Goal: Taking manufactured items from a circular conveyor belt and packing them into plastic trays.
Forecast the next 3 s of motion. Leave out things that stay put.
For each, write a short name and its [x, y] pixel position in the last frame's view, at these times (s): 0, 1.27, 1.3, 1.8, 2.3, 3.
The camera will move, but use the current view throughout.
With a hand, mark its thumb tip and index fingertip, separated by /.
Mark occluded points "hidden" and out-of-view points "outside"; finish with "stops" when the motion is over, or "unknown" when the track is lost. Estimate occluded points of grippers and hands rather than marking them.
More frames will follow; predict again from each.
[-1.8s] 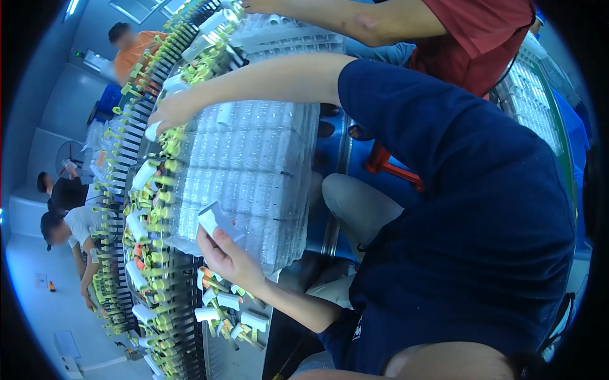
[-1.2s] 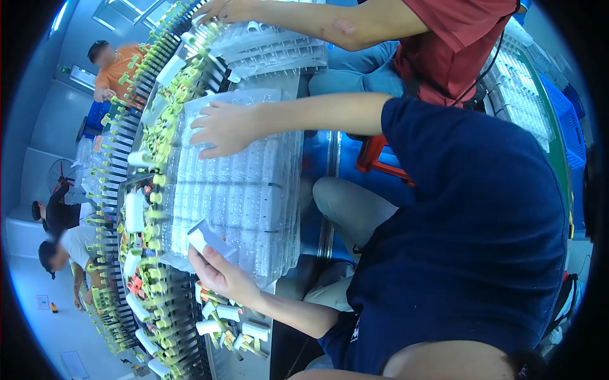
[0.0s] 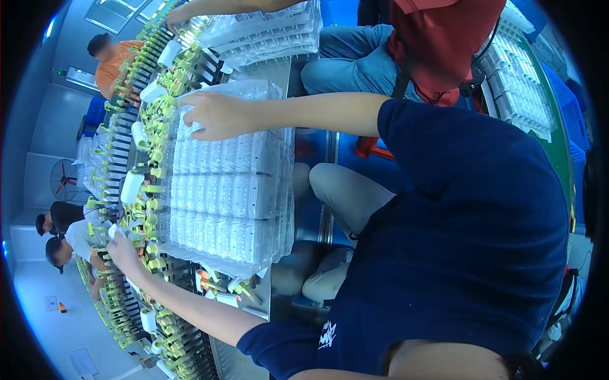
white plastic shell: [191, 120] [182, 127] [184, 118] [179, 194] [113, 194] [135, 285]
left hand: [112, 236]/[115, 245] [307, 298]/[308, 301] [316, 291]/[313, 296] [312, 279]/[303, 290] [313, 280]/[308, 286] [318, 273]/[307, 280]
right hand: [193, 140]/[190, 130] [174, 137]/[178, 123] [173, 130]/[180, 120] [179, 156]/[181, 144] [120, 183]/[129, 166] [163, 285]/[132, 265]

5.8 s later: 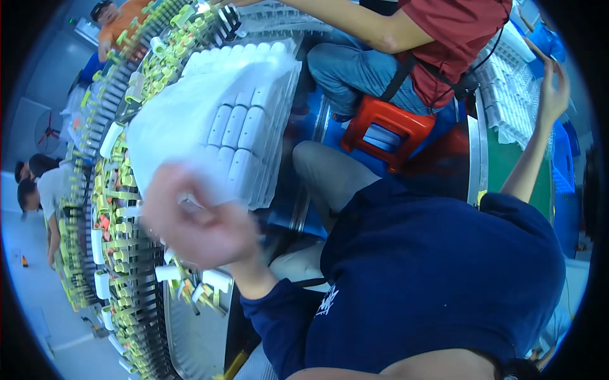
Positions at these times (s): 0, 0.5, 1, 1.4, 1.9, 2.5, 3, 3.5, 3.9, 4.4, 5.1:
thin white foam sheet: [181, 128] [520, 81] hidden hidden hidden hidden hidden hidden hidden hidden hidden
white plastic shell: [240, 171] [238, 170] [120, 211] [109, 314] [116, 332] hidden hidden hidden hidden hidden hidden
white plastic shell: [223, 166] [223, 166] [223, 166] [211, 166] [211, 165] [102, 334] hidden hidden hidden hidden hidden
white plastic shell: hidden hidden [196, 168] [196, 168] [196, 168] [196, 168] [196, 168] [195, 160] [194, 155] [186, 149] [150, 60]
left hand: [201, 170]/[190, 161] [228, 175]/[214, 168] [129, 216]/[120, 218] [100, 313]/[109, 315] [119, 333]/[116, 343] [227, 258]/[216, 260] [237, 264]/[219, 263] [172, 223]/[163, 221] [191, 161]/[185, 162] [172, 161]/[168, 162] [139, 52]/[146, 63]
right hand: [543, 68]/[552, 65] [460, 112]/[430, 87] [454, 81]/[432, 49] [242, 169]/[229, 164] [227, 165]/[208, 167] [109, 325]/[100, 323] [127, 342]/[115, 337] [181, 180]/[174, 179] [234, 157]/[222, 160] [232, 192]/[220, 186] [241, 152]/[229, 144]

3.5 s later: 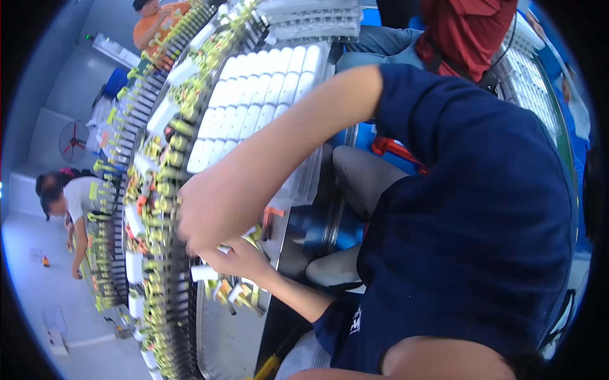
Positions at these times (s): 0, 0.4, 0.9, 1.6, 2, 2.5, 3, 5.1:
white plastic shell: [256, 149] [253, 145] [246, 138] [198, 57] [181, 76] [173, 110] hidden hidden
white plastic shell: [313, 117] [313, 117] [313, 117] [307, 123] [309, 125] [304, 124] [252, 112] [252, 131]
white plastic shell: hidden hidden hidden [245, 143] [245, 143] [245, 143] [255, 156] [259, 158]
left hand: [224, 214]/[213, 213] [244, 155]/[237, 156] [225, 153]/[219, 155] [184, 50]/[189, 62] [181, 76]/[172, 86] [172, 111]/[159, 107] [259, 155]/[248, 163] [258, 158]/[249, 166]
right hand: [235, 172]/[227, 171] [292, 151]/[279, 153] [289, 184]/[276, 179] [298, 146]/[286, 137] [307, 141]/[294, 133] [310, 137]/[298, 129] [240, 118]/[232, 114] [245, 134]/[236, 133]

